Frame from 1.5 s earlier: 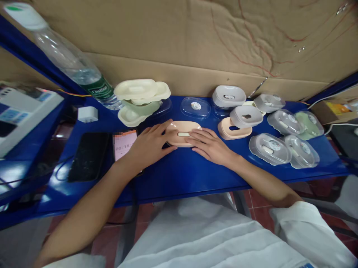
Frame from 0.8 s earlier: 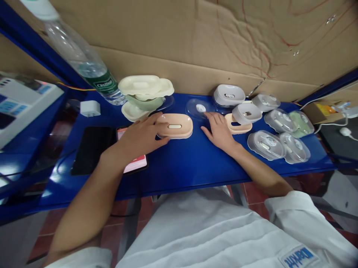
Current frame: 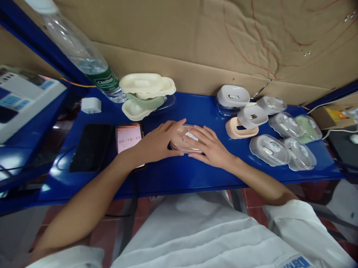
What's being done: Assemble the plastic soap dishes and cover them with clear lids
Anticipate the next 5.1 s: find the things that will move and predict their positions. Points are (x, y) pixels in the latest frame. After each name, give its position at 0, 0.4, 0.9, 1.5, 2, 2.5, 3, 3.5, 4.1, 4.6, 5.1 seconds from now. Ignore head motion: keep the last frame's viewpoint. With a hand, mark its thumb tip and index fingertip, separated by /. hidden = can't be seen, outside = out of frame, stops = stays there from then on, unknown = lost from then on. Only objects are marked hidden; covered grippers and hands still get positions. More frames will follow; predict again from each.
peach soap dish with cream base: (186, 140) (186, 149) (187, 150) (192, 121) (195, 101) stops
clear lid with sticker: (189, 137) (188, 145) (189, 147) (193, 118) (196, 97) stops
peach slotted soap dish insert: (241, 130) (241, 130) (241, 130) (241, 130) (228, 128) (190, 133) (190, 133) (192, 135) (185, 124) (193, 137) (189, 136)
cream soap dish base: (140, 83) (140, 83) (140, 83) (140, 83) (140, 83) (140, 83) (140, 83) (144, 80) (204, 137) (192, 146) (188, 142)
grey slotted soap dish insert: (233, 96) (233, 96) (233, 96) (233, 96) (233, 96) (233, 96) (241, 99) stops
left hand: (185, 153)/(184, 121) (178, 160)/(188, 130) (179, 160)/(189, 131) (175, 137)/(181, 110) (180, 143)/(187, 128) (179, 145)/(185, 137) (179, 144)/(186, 139) (183, 146)/(188, 141) (175, 132)/(177, 126) (180, 148)/(185, 143) (178, 143)/(180, 141)
right hand: (189, 156)/(183, 143) (190, 164)/(180, 148) (191, 165)/(181, 151) (201, 142)/(194, 127) (210, 138)/(210, 122) (229, 118)/(233, 102) (220, 108)/(219, 96) (152, 90)/(152, 88) (215, 153)/(211, 148) (199, 158)/(194, 142) (202, 150)/(190, 144)

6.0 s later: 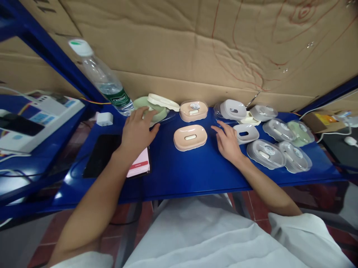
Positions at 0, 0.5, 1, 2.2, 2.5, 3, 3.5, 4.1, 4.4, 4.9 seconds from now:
peach slotted soap dish insert: (190, 137) (190, 136) (190, 136) (193, 128) (192, 127) (190, 128) (194, 129) (194, 103) stops
clear lid with sticker: (223, 111) (223, 111) (225, 113) (192, 127) (191, 125) (190, 126) (195, 126) (195, 99) stops
grey slotted soap dish insert: (245, 133) (245, 133) (245, 133) (245, 133) (245, 133) (245, 133) (245, 133) (245, 133) (245, 133) (235, 134)
grey slotted soap dish insert: (233, 109) (233, 109) (242, 106) (231, 111) stops
left hand: (157, 123)/(158, 112) (178, 142)/(179, 136) (180, 145)/(181, 141) (181, 144)/(184, 132) (180, 143)/(182, 124) (176, 139)/(177, 125) (177, 138)/(178, 132) (156, 138)/(161, 127) (139, 138)/(139, 122) (144, 132)/(144, 121)
right hand: (218, 135)/(210, 127) (213, 135)/(210, 126) (218, 119)/(222, 106) (192, 142)/(183, 129) (191, 135)/(184, 124) (186, 136)/(178, 123) (196, 141)/(191, 120) (204, 113)/(207, 94) (226, 133)/(228, 118) (222, 141)/(224, 128)

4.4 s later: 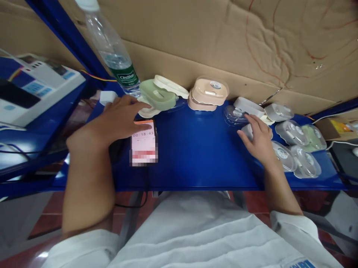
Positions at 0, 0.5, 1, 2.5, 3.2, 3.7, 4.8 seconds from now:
grey slotted soap dish insert: (257, 132) (248, 133) (196, 133) (196, 127) (203, 119) (204, 121) (198, 137)
cream soap dish base: (265, 119) (265, 119) (265, 119) (268, 118) (250, 123) (217, 144) (200, 142)
left hand: (146, 125)/(147, 108) (154, 119)/(153, 107) (191, 151)/(194, 137) (187, 137)/(191, 135) (194, 125)/(193, 121) (197, 131)/(196, 126) (185, 148)/(190, 145)
right hand: (239, 131)/(244, 115) (232, 139)/(236, 125) (221, 133)/(216, 122) (251, 124)/(258, 109) (247, 126)/(245, 118) (204, 163)/(199, 153) (204, 151)/(199, 142)

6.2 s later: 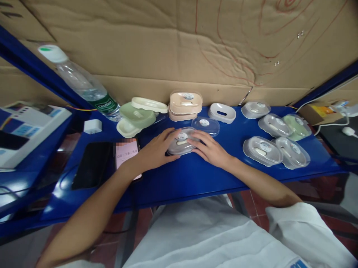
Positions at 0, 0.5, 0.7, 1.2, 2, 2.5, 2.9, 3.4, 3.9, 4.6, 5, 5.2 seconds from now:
grey slotted soap dish insert: (182, 142) (183, 142) (185, 143) (184, 142) (183, 142) (184, 143) (183, 144) (239, 127) (242, 124) stops
clear lid with sticker: (182, 138) (184, 138) (184, 141) (183, 138) (183, 138) (184, 139) (184, 140) (239, 122) (243, 121) stops
green slotted soap dish insert: (138, 115) (138, 115) (138, 115) (138, 115) (138, 115) (138, 115) (138, 115) (138, 115) (140, 115) (177, 140) stops
left hand: (179, 155)/(181, 130) (178, 154)/(182, 131) (181, 157)/(184, 133) (182, 154)/(182, 131) (182, 155)/(182, 131) (181, 155)/(184, 133) (181, 158)/(183, 133) (161, 130)/(162, 119) (151, 122)/(150, 119) (159, 131)/(168, 125) (148, 122)/(150, 107) (155, 124)/(159, 114)
right hand: (193, 151)/(186, 141) (195, 150)/(186, 143) (195, 153)/(189, 146) (197, 149)/(187, 138) (196, 149)/(191, 131) (195, 152)/(193, 127) (191, 156)/(184, 133) (244, 136)/(242, 116) (250, 129)/(248, 115) (210, 131)/(204, 123) (191, 158)/(182, 145) (188, 161)/(180, 150)

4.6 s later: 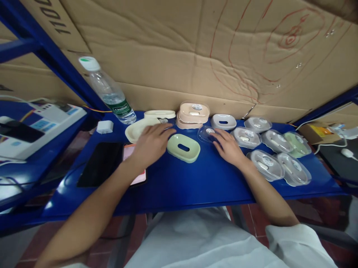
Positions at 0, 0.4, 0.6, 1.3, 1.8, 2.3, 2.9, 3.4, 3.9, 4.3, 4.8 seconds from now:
clear lid with sticker: (210, 134) (210, 134) (210, 134) (210, 134) (210, 134) (210, 134) (210, 138) (194, 147) (191, 151) (192, 150) (218, 131)
green slotted soap dish insert: (183, 147) (183, 148) (184, 149) (197, 142) (186, 150) (187, 151) (187, 151) (191, 152) (191, 154) (192, 154) (218, 134)
cream soap dish base: (160, 115) (160, 115) (161, 119) (183, 152) (184, 159) (186, 160) (186, 155) hidden hidden hidden hidden
cream soap dish base: (139, 130) (139, 130) (139, 130) (139, 130) (139, 130) (139, 130) (139, 130) (139, 130) (139, 130) (139, 130) (150, 128)
left hand: (168, 137)/(177, 132) (158, 129)/(161, 115) (164, 131)/(168, 122) (182, 161)/(184, 160) (177, 161)/(185, 144) (179, 161)/(186, 149) (179, 162)/(181, 138) (186, 164)/(185, 132) (186, 166)/(189, 139) (185, 164)/(187, 138) (155, 135)/(153, 129)
right hand: (215, 142)/(209, 134) (195, 166)/(187, 153) (192, 169)/(185, 158) (206, 151)/(201, 145) (193, 164)/(186, 159) (195, 162)/(189, 152) (210, 144)/(210, 133) (201, 161)/(198, 142) (197, 167)/(190, 151) (196, 167)/(190, 147) (225, 131)/(223, 122)

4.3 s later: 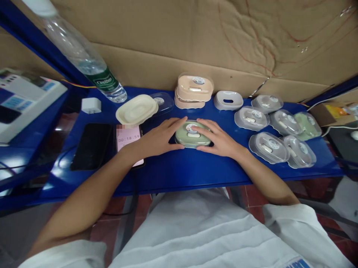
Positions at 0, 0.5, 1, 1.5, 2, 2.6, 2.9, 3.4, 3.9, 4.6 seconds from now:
grey slotted soap dish insert: (228, 100) (228, 99) (216, 108) (204, 133) (199, 132) (184, 137) (186, 137) (187, 128) (187, 135) (189, 134)
clear lid with sticker: (193, 130) (226, 106) stops
green slotted soap dish insert: (193, 135) (226, 110) stops
cream soap dish base: (137, 110) (143, 104) (151, 99) (168, 111) (182, 141) (182, 146) (184, 146) (186, 135) (188, 138) hidden
clear lid with sticker: (160, 102) (160, 102) (160, 102) (160, 102) (160, 102) (160, 102) (160, 102) (160, 102) (159, 103) (191, 130)
left hand: (185, 146)/(187, 118) (150, 114)/(147, 107) (155, 111)/(157, 106) (170, 123)/(169, 118) (178, 148)/(179, 140) (173, 150)/(180, 124) (174, 149)/(182, 124) (177, 141)/(185, 127) (161, 118)/(159, 105) (185, 144)/(187, 131)
right hand: (197, 149)/(191, 128) (230, 111)/(228, 100) (219, 126)/(213, 117) (198, 144)/(197, 136) (196, 144)/(192, 137) (189, 150)/(177, 143) (190, 150)/(178, 144) (199, 143)/(183, 135) (202, 149)/(190, 144) (201, 145)/(201, 121)

